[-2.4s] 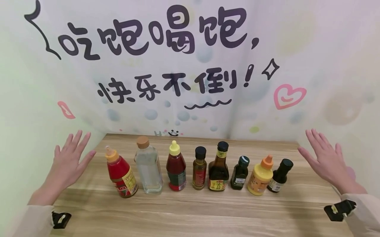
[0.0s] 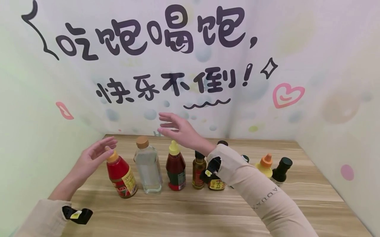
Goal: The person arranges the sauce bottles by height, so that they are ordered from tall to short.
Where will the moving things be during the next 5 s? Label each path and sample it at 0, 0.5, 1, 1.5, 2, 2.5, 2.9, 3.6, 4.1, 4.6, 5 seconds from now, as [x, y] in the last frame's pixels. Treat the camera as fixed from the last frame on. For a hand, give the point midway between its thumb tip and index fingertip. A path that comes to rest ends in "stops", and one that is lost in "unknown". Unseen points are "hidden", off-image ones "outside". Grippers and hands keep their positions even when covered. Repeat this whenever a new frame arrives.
clear glass bottle with wooden cap: [148, 169] [148, 169] [148, 169] [148, 169] [148, 169] [147, 170] [147, 169] [144, 152] [140, 144] [136, 144] [134, 147]
left hand: [114, 143] [119, 152] [120, 156] stops
right hand: [159, 122] [142, 137] [138, 144] [138, 143] [137, 144] [137, 144] [137, 143] [135, 127] [130, 118] [125, 118] [124, 121]

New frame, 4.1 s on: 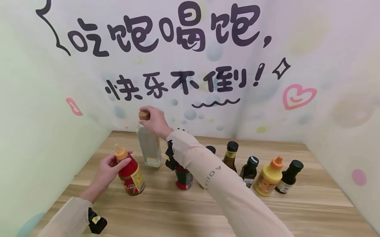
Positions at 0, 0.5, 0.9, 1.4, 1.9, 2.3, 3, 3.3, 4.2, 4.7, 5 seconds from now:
right hand: [140, 115] [135, 116] [133, 119] [134, 118] [134, 113] [134, 109] [174, 109] [192, 111] [227, 142] [226, 147] [226, 148]

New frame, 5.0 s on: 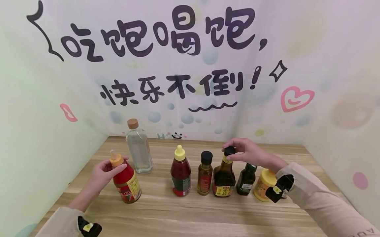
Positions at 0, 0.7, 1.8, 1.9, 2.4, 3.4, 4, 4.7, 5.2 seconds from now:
red squeeze bottle with orange cap: [126, 180] [135, 173] [163, 156] [164, 156] [166, 155] [164, 154] stops
left hand: [123, 162] [134, 155] [166, 138] [166, 138] [169, 136] [166, 137] [164, 135] stops

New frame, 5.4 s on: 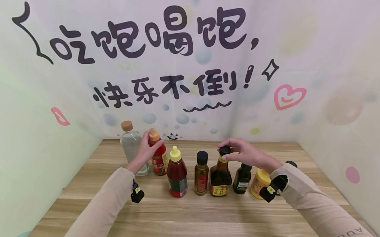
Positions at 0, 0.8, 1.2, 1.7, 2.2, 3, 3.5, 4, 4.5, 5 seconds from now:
dark red squeeze bottle with yellow cap: [177, 175] [177, 175] [177, 175] [177, 175] [177, 175] [177, 175] [177, 175] [177, 175] [175, 175] [180, 164]
left hand: [157, 134] [154, 126] [159, 126] [176, 143] [182, 151] [182, 157] [182, 157] [181, 156] [179, 155] [184, 142]

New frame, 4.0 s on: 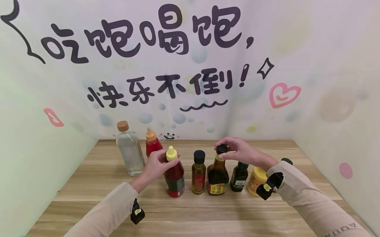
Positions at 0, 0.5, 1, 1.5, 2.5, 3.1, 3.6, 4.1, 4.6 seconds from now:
dark red squeeze bottle with yellow cap: [174, 174] [172, 175] [177, 163] [179, 157] stops
brown bottle with yellow label and black cap: [217, 174] [217, 174] [217, 174] [218, 174] [218, 173] [218, 174] [218, 173] [218, 173] [218, 164]
left hand: [178, 156] [176, 154] [181, 142] [183, 136] stops
right hand: [216, 152] [216, 152] [216, 152] [216, 152] [216, 152] [216, 152] [216, 153] [216, 152] [217, 143]

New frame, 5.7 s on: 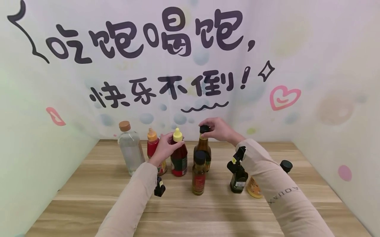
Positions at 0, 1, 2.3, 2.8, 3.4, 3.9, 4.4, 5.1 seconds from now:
left hand: [182, 138] [183, 138] [183, 138] [182, 135] [176, 139] [176, 135] [200, 148] [204, 159]
right hand: [200, 131] [197, 134] [196, 134] [196, 134] [210, 125] [235, 125] [251, 144] [261, 161]

